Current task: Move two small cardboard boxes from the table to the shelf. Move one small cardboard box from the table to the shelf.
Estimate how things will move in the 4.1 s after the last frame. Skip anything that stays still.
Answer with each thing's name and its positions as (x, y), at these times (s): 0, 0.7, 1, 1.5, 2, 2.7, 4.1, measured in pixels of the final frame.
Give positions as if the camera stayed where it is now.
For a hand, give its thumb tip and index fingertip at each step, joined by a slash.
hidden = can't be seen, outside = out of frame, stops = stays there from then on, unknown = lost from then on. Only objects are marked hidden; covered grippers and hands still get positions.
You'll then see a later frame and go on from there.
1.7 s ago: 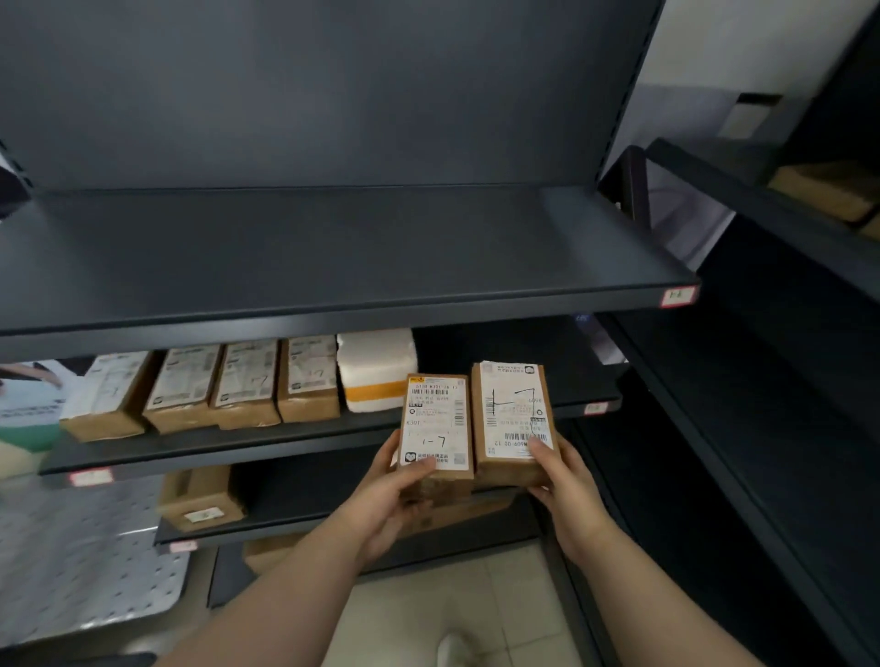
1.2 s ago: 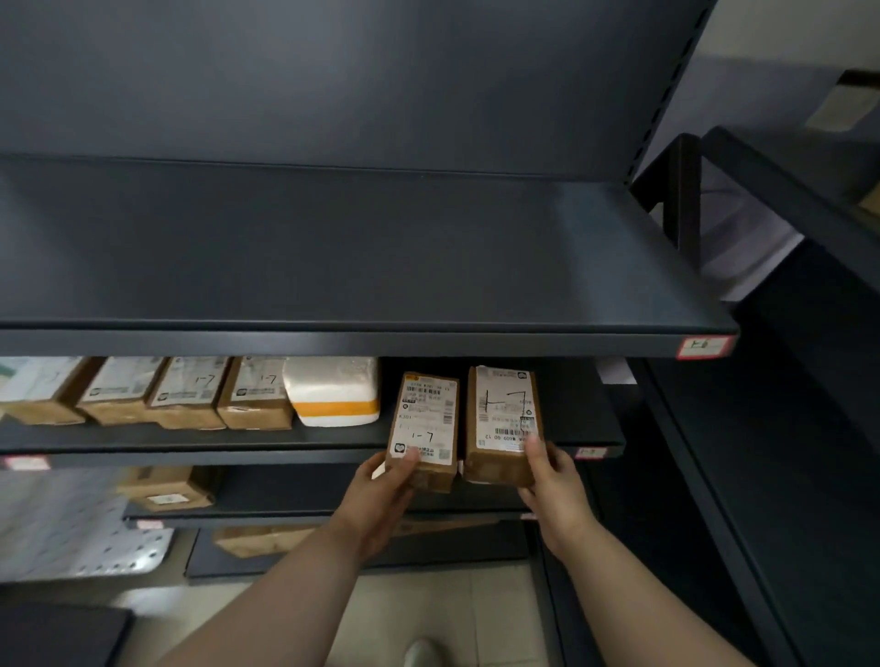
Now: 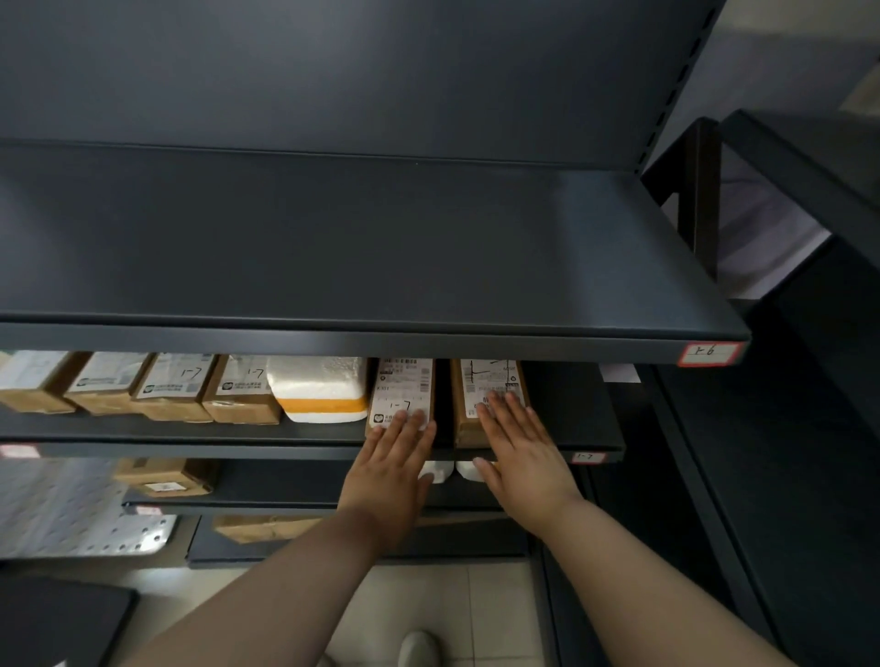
small cardboard box with white 1-7 label: (401, 399) (400, 385) (393, 381) (393, 381) (393, 381) hidden hidden
small brown box with barcode label and large handwriting: (488, 399) (479, 386) (463, 382) (463, 382) (463, 382) hidden hidden
left hand: (432, 473)/(429, 413) (431, 438)/(426, 387) (422, 451)/(421, 399) (377, 500)/(403, 444) outside unknown
right hand: (474, 448)/(484, 394) (462, 444)/(473, 398) (458, 473)/(475, 427) (425, 531)/(465, 480) outside unknown

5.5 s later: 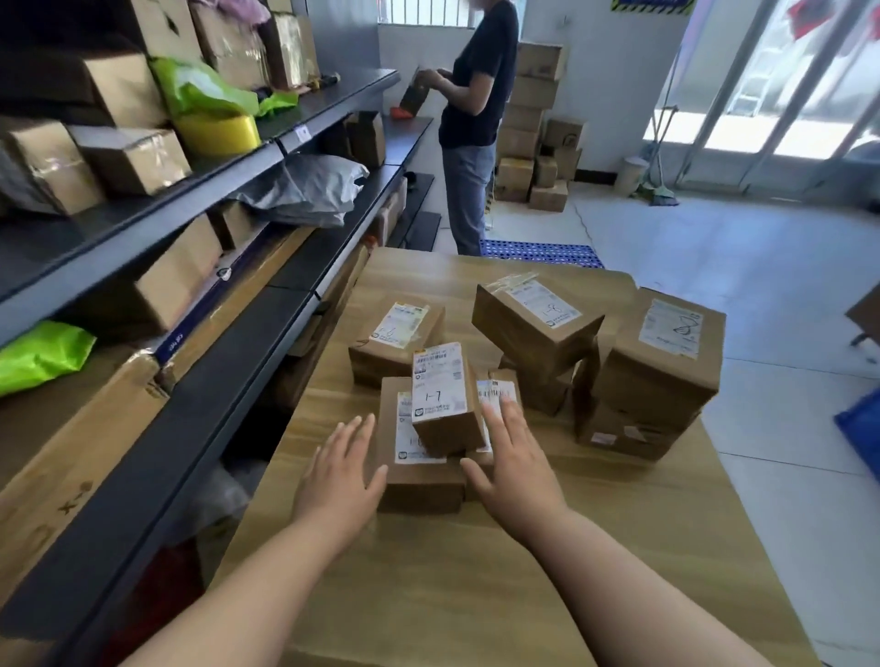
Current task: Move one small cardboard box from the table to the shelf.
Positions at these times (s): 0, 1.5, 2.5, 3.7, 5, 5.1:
small cardboard box with bold 1-7 label: (444, 397) (482, 407) outside hidden hidden hidden
left hand: (383, 454)/(362, 403) (469, 409)/(460, 388) outside unknown
right hand: (461, 451)/(487, 388) (469, 440)/(516, 393) outside unknown

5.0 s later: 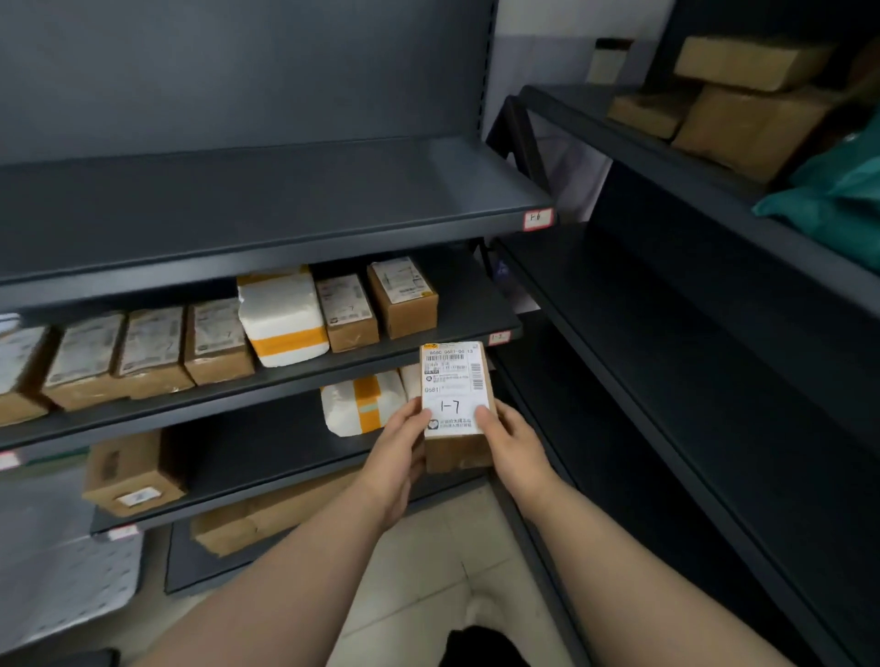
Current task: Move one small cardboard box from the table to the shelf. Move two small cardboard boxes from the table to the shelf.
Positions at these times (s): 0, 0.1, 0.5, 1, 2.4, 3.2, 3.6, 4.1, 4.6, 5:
small cardboard box with bold 1-7 label: (455, 404) (466, 385) (480, 315) (475, 296) (459, 286) (459, 286) hidden hidden hidden hidden
left hand: (432, 412)/(436, 394) (447, 392)/(450, 375) (475, 322)/(472, 308) (480, 318)/(465, 290) (468, 307)/(457, 277) (701, 625)/(744, 561) unknown
right hand: (474, 410)/(472, 398) (486, 386)/(483, 381) (503, 308)/(492, 309) (485, 314)/(483, 290) (478, 317)/(479, 280) (722, 660)/(805, 623) unknown

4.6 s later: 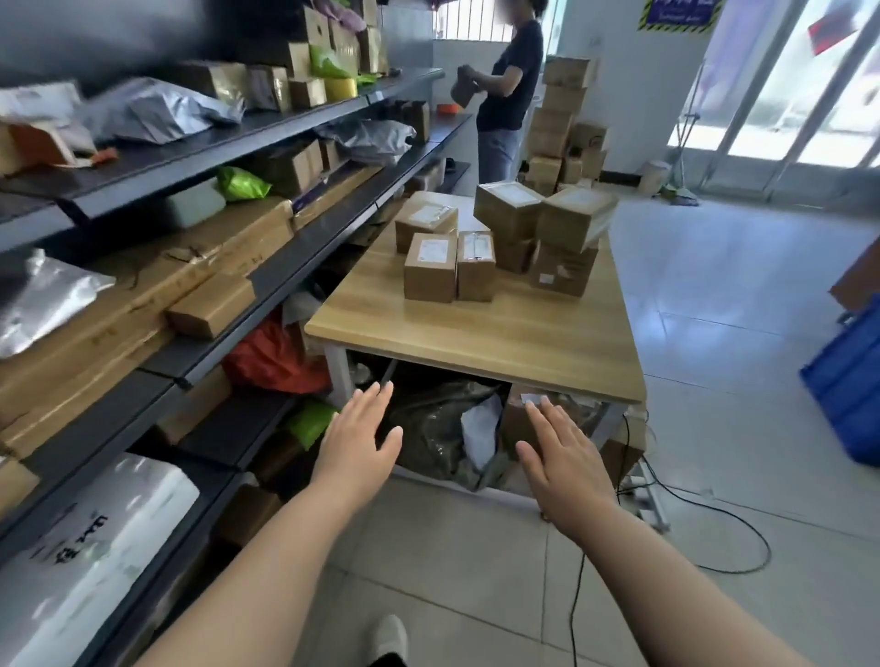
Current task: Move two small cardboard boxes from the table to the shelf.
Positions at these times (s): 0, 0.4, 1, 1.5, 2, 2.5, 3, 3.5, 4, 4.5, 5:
narrow taped cardboard box marked 1-6: (476, 265) (476, 265) (476, 265) (476, 265) (479, 257) (487, 298) (499, 307) (487, 275) (378, 230) (239, 230) (138, 360)
left hand: (397, 421)/(387, 375) (416, 300)/(411, 269) (453, 273)/(446, 254) (443, 281)/(436, 263) (434, 255)/(433, 254) (466, 269)/(467, 256) (493, 300)/(481, 299) (488, 258)/(471, 262) (370, 210)/(355, 215) (247, 214)/(209, 223) (155, 339)/(91, 396)
right hand: (522, 436)/(529, 395) (486, 314)/(500, 290) (501, 267)/(509, 252) (478, 270)/(484, 254) (456, 255)/(469, 241) (460, 303)/(483, 282) (505, 305)/(515, 300) (497, 275)/(507, 264) (392, 226)/(397, 218) (282, 206)/(260, 215) (200, 291)/(154, 314)

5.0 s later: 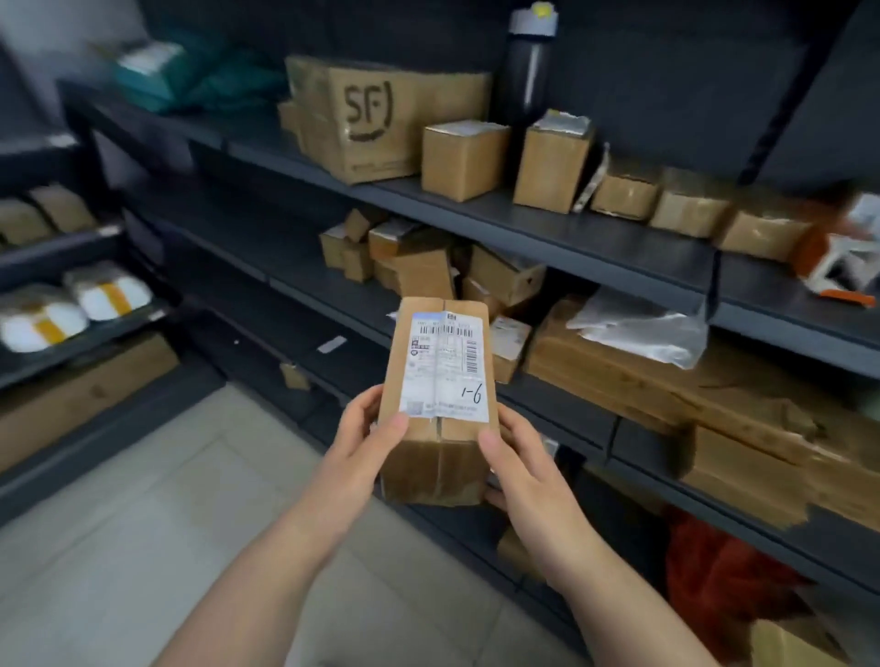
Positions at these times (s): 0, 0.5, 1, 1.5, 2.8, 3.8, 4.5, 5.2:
narrow taped cardboard box marked 1-6: (440, 396) (61, 290) outside outside outside outside outside outside
left hand: (413, 399)/(397, 376) (2, 301)/(18, 284) outside outside outside outside outside outside
right hand: (485, 424)/(478, 394) (97, 297)/(107, 281) outside outside outside outside outside outside

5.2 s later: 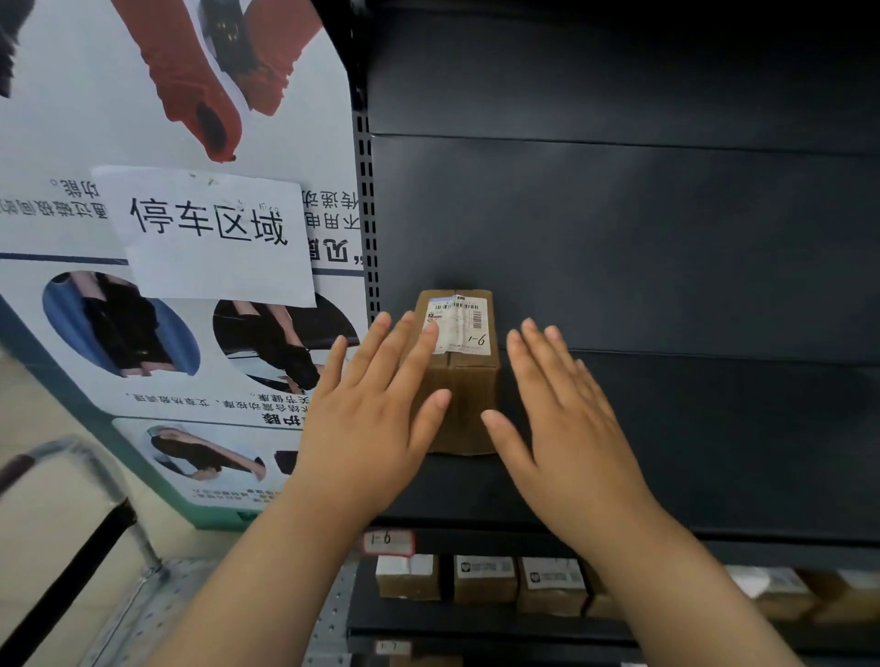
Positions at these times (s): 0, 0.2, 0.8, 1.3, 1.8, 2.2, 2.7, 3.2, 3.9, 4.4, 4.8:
left hand: (440, 384)/(426, 323) (472, 417)/(461, 350) outside unknown
right hand: (490, 407)/(517, 318) (496, 452)/(527, 362) outside unknown

